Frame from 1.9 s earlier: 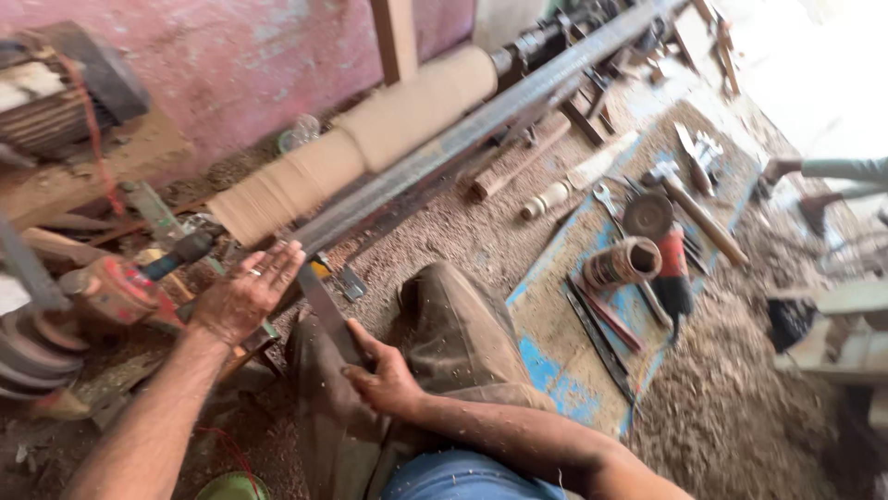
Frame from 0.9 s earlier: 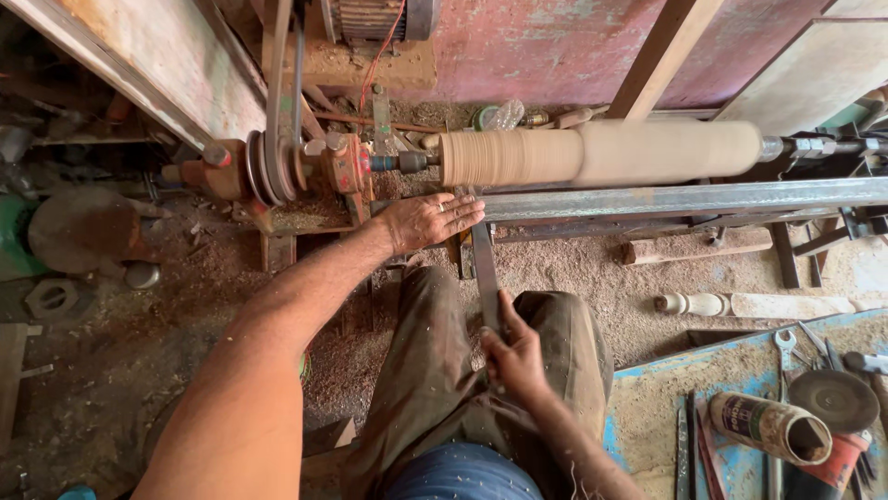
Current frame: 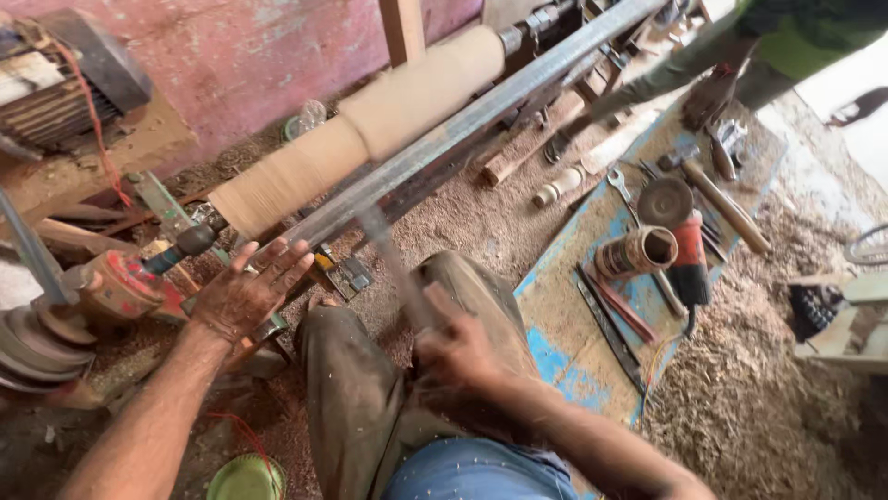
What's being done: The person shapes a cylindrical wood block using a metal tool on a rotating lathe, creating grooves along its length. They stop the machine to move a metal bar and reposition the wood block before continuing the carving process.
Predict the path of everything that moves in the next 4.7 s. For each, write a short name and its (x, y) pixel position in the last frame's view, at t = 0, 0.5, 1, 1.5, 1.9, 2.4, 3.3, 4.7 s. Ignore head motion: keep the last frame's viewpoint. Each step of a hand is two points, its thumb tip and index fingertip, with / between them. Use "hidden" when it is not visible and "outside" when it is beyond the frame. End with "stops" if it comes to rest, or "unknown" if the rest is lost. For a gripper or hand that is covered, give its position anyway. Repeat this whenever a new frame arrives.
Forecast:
flat metal turning chisel: (395, 268) (594, 84) (440, 230) (334, 275) (346, 286) (420, 259) hidden (321, 285)
left hand: (276, 279)/(308, 254) (269, 304)/(303, 281) (234, 294)/(283, 259) (258, 251)/(308, 230) (258, 286)/(293, 254) (277, 286)/(309, 259) (246, 310)/(281, 283) (255, 306)/(273, 249)
right hand: (432, 339)/(434, 294) (585, 113)/(587, 94) (449, 305)/(464, 253) (357, 335)/(363, 286) (385, 327)/(369, 284) (451, 332)/(455, 288) (576, 76)/(575, 77) (360, 342)/(356, 293)

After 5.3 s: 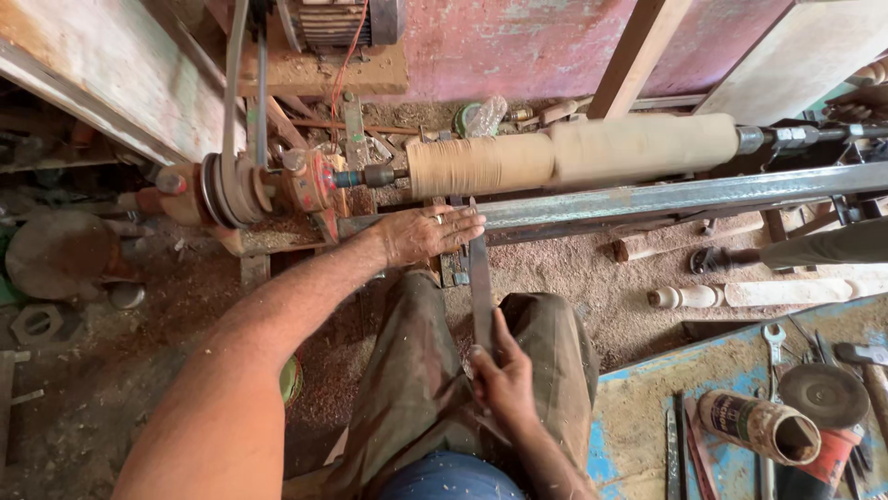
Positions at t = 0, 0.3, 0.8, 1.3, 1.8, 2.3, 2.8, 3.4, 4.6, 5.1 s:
flat metal turning chisel: (480, 281) (480, 283) (506, 274) (470, 285) (502, 284) (491, 276) (503, 272) hidden outside (828, 484)
left hand: (439, 232)/(480, 224) (446, 234)/(483, 220) (449, 220)/(486, 218) (438, 235)/(471, 224) (434, 226)/(464, 215) (457, 227)/(485, 214) (456, 228)/(474, 215) outside/(311, 499) outside outside/(887, 332)
right hand: (474, 349)/(497, 308) (469, 343)/(492, 301) (521, 338)/(531, 294) (453, 346)/(477, 308) (503, 332)/(506, 289) (485, 338)/(503, 297) (519, 330)/(525, 288) (550, 409)/(555, 402) (631, 456)/(625, 473) (741, 493)/outside

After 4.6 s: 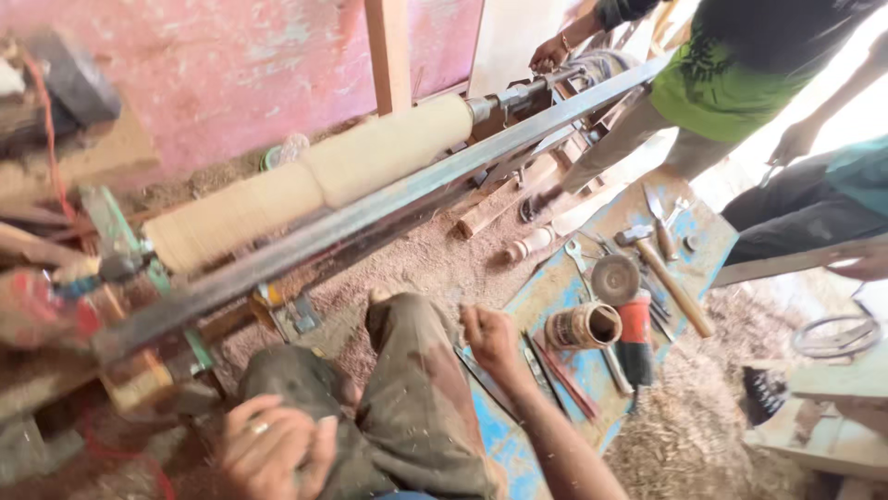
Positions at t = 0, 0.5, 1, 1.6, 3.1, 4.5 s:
flat metal turning chisel: (486, 386) (615, 230) hidden hidden (603, 66) (603, 66)
thin metal tailstock crank bar: hidden hidden hidden (635, 51) (625, 70) (661, 61)
left hand: (329, 415)/(319, 420) (586, 135)/(581, 118) outside outside (575, 76)/(562, 74) (647, 32)/(630, 39)
right hand: (467, 305)/(471, 321) (568, 295)/(572, 304) (628, 142)/(629, 158) (655, 53)/(655, 68) (602, 57)/(598, 53) (672, 84)/(671, 95)

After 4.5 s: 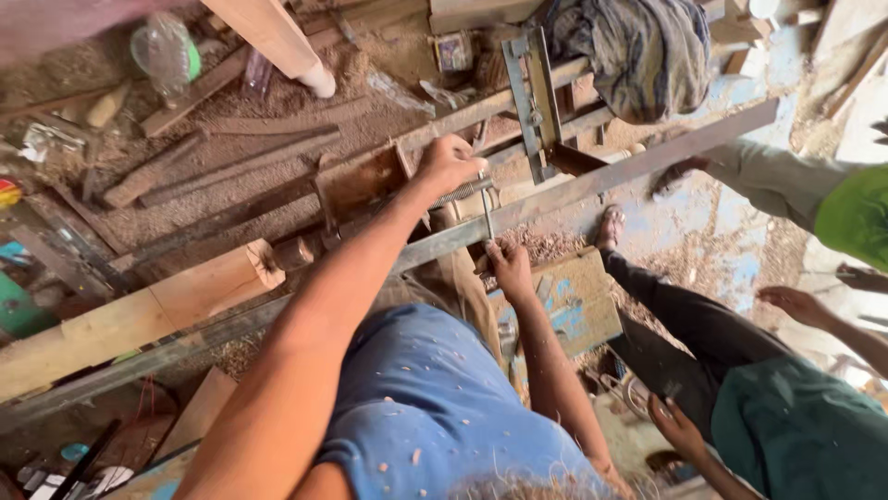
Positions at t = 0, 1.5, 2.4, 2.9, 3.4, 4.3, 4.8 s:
thin metal tailstock crank bar: (487, 211) (483, 198) (503, 215) (492, 199) (507, 172) (490, 152) (481, 141)
left hand: (476, 169)/(464, 156) (475, 156)/(472, 153) (424, 194)/(416, 174) (364, 230)/(361, 211) (374, 233)/(371, 219) (363, 230)/(364, 214) (361, 230)/(364, 220)
right hand: (489, 246)/(485, 257) (490, 230)/(489, 250) (516, 245)/(509, 261) (506, 224)/(509, 247) (474, 100)/(501, 123) (518, 192)/(529, 216) (488, 138)/(499, 145)

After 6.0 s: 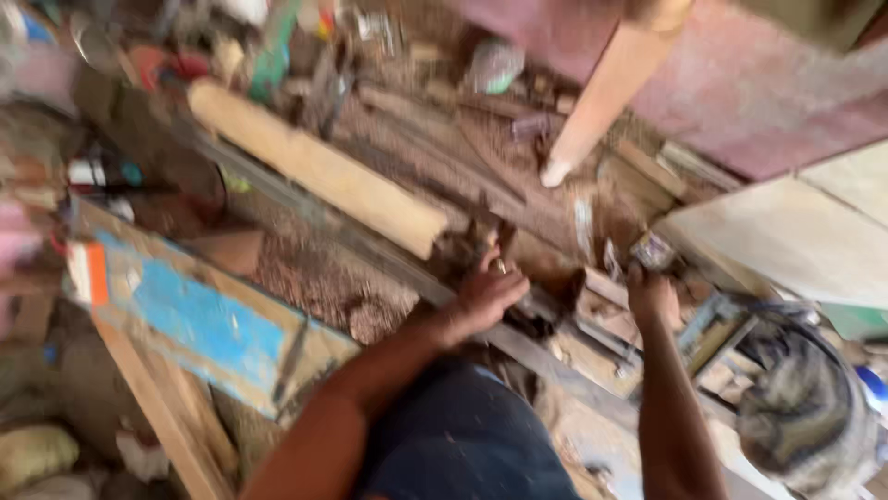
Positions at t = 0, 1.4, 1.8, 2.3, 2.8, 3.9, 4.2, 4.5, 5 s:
thin metal tailstock crank bar: hidden hidden (600, 317) (601, 306) (604, 326) (641, 322) (611, 353) (619, 339) hidden
left hand: (501, 265)/(519, 261) (503, 276)/(503, 261) (506, 267)/(512, 248) (512, 284)/(515, 251) (543, 286)/(529, 250) (538, 284)/(529, 251) (532, 279)/(503, 274) (540, 279)/(509, 282) (344, 226)/(338, 215)
right hand: (641, 263)/(659, 268) (642, 306)/(636, 327) (657, 223)/(655, 231) (583, 340)/(574, 350) (604, 337)/(600, 351) (706, 329)/(677, 332) (697, 312)/(677, 318) (707, 300)/(678, 317) (722, 244)/(681, 268)

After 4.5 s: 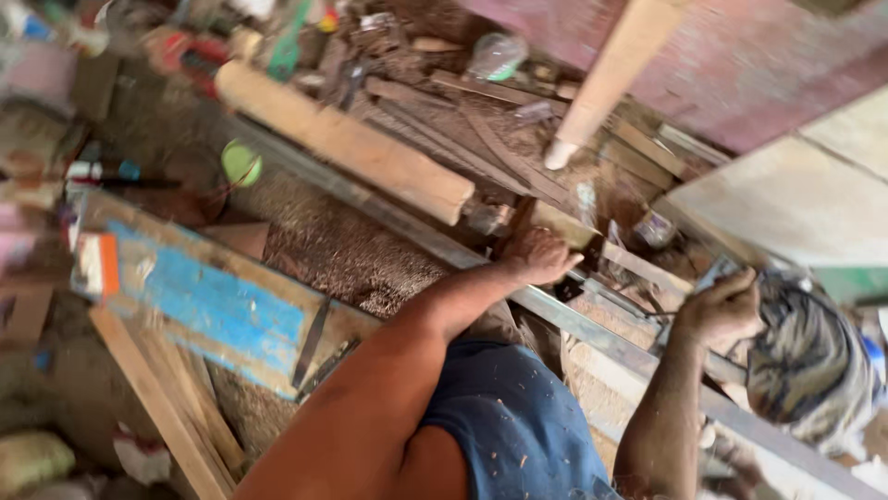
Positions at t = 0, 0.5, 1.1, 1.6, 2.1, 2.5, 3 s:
flat metal turning chisel: (311, 343) (311, 343) hidden hidden hidden hidden (389, 297)
cylindrical wood block: (344, 143) (344, 143) (342, 106) (283, 85) (283, 85) (283, 85) outside
left hand: (577, 261)/(546, 265) (395, 208)/(388, 198) (340, 60)/(335, 74) (209, 156)/(223, 174) (176, 195)/(167, 217) (175, 111)/(181, 92) outside
right hand: (751, 270)/(721, 290) (765, 211)/(724, 238) (463, 117)/(467, 146) (368, 204)/(381, 219) (346, 215)/(357, 225) (285, 287)/(290, 293) (320, 283)/(319, 284)

